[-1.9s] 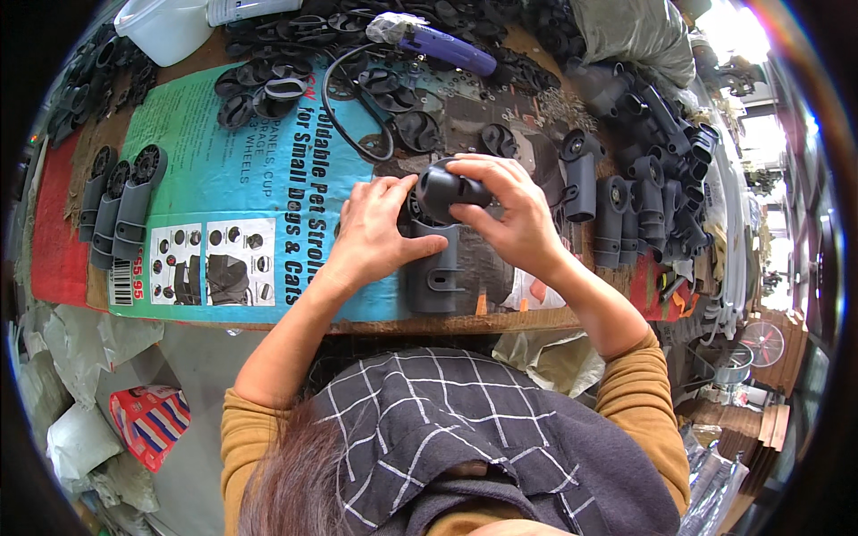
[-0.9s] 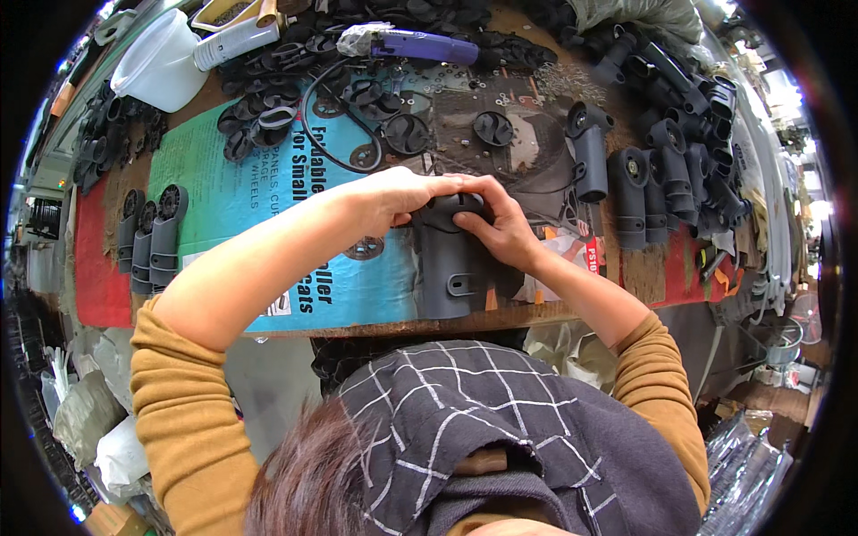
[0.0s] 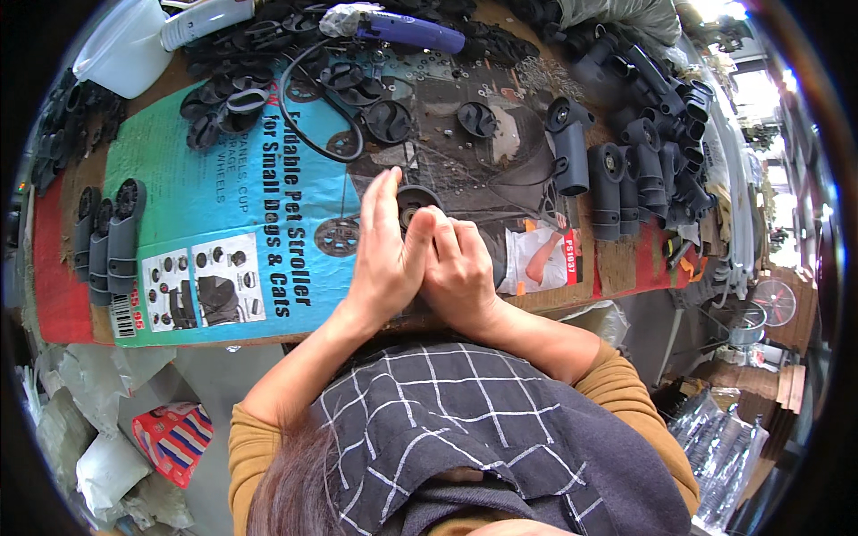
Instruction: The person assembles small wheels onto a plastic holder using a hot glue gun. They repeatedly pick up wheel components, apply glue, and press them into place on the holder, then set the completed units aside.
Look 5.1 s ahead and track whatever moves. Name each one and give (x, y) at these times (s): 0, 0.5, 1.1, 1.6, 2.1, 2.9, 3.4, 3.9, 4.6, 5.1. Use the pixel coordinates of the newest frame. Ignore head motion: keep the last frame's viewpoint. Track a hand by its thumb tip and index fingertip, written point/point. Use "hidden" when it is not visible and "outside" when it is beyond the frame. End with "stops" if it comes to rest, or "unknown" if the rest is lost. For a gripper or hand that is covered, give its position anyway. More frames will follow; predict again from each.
grey plastic tube holder: (418, 221) (435, 266) (429, 271) (431, 275) (435, 268) stops
purple electric screwdriver: (402, 29) (402, 29) (402, 29) (402, 29) (402, 29) (402, 29) (402, 29) (392, 30) (552, 110) (593, 145)
small metal screw: hidden hidden hidden hidden hidden (415, 96) (454, 210) (451, 209) (450, 204) (447, 203)
left hand: (435, 223)/(396, 175) (447, 228)/(426, 188) (447, 235)/(418, 188) (444, 231)/(411, 182) (454, 229)/(419, 182) (461, 226)/(430, 182) (453, 216)/(441, 202) stops
right hand: (422, 239)/(425, 218) (438, 202)/(426, 205) (414, 74)/(415, 67) (429, 220)/(430, 212) (430, 95)/(431, 92) (418, 90)/(423, 87) (455, 204)/(455, 205) (416, 52)/(412, 14) (499, 114)/(518, 87) (649, 169)/(593, 75)

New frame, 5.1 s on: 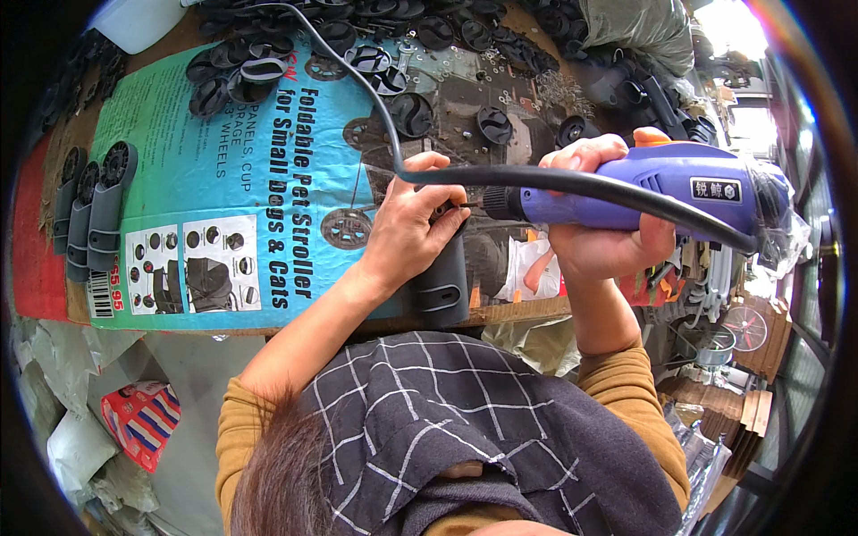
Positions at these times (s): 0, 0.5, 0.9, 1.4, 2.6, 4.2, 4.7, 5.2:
grey plastic tube holder: (441, 272) (440, 268) (443, 268) (440, 271) (492, 155) hidden hidden hidden
purple electric screwdriver: (643, 192) (632, 244) (613, 237) (595, 227) (405, 25) stops
grey plastic tube holder: (109, 205) (109, 205) (109, 205) (109, 205) (109, 205) (109, 205) (109, 205) (435, 232)
metal coil spring: hidden hidden hidden hidden hidden (532, 60) (461, 43) (456, 87)
left hand: (462, 215)/(458, 200) (461, 220)/(453, 204) (455, 222)/(448, 205) (461, 225)/(450, 180) (484, 122)/(472, 95) (457, 140)/(436, 108) (432, 104)/(418, 72) (444, 194)/(411, 142)
right hand: (676, 215)/(637, 117) (670, 303)/(626, 139) (633, 300)/(598, 138) (576, 304)/(573, 151) (473, 197)/(515, 104) (554, 66)/(552, 66) (492, 39)/(485, 43) (470, 88)/(476, 83)

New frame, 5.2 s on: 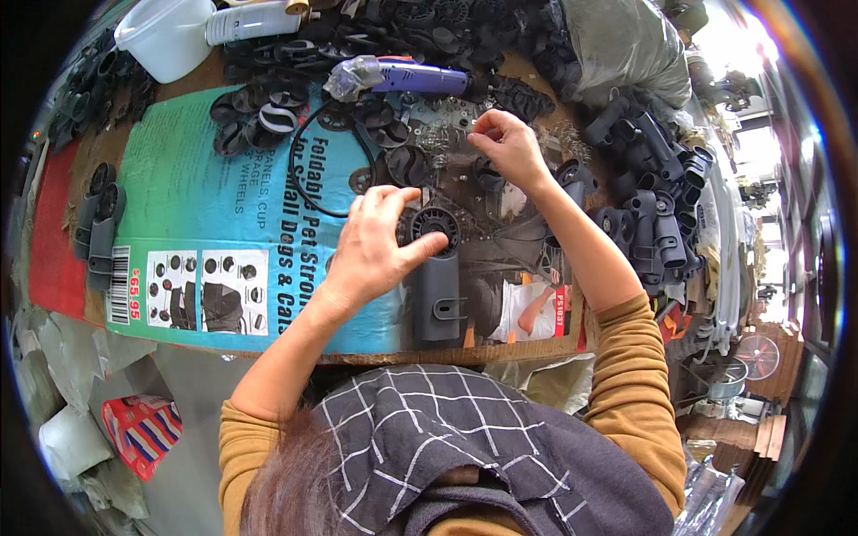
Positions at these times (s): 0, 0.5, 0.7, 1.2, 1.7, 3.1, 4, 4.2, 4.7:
grey plastic tube holder: (434, 275) (436, 275) (436, 280) (431, 297) (437, 286) (431, 292) (430, 298) (436, 287) (439, 257)
metal coil spring: (456, 137) (435, 191) (437, 230) (440, 245) (440, 245) hidden hidden hidden hidden
black round joint cap: hidden hidden hidden hidden (495, 36) (439, 233) (456, 247) (486, 262) (442, 248)
left hand: (439, 239)/(411, 190) (445, 267)/(418, 203) (443, 268)/(419, 205) (436, 283)/(417, 216) (440, 287)/(420, 218) (433, 267)/(413, 214) (471, 228)/(450, 233) (489, 256)/(475, 226) (455, 284)/(440, 214)
right hand: (469, 138)/(475, 133) (452, 188)/(457, 172) (446, 240)/(442, 218) (481, 103)/(490, 99) (499, 51)/(498, 43) (448, 251)/(441, 216) (455, 262)/(467, 217) (467, 295)/(462, 233) (454, 280)/(461, 247)

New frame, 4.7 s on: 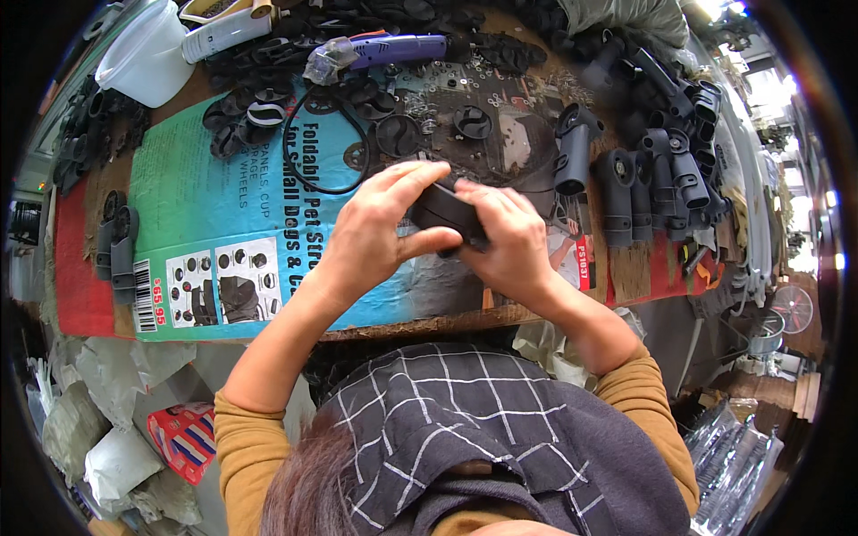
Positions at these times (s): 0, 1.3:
grey plastic tube holder: (449, 221) (440, 266)
left hand: (458, 243)/(433, 173) (460, 226)/(444, 189)
right hand: (462, 240)/(464, 205) (469, 82)/(472, 77)

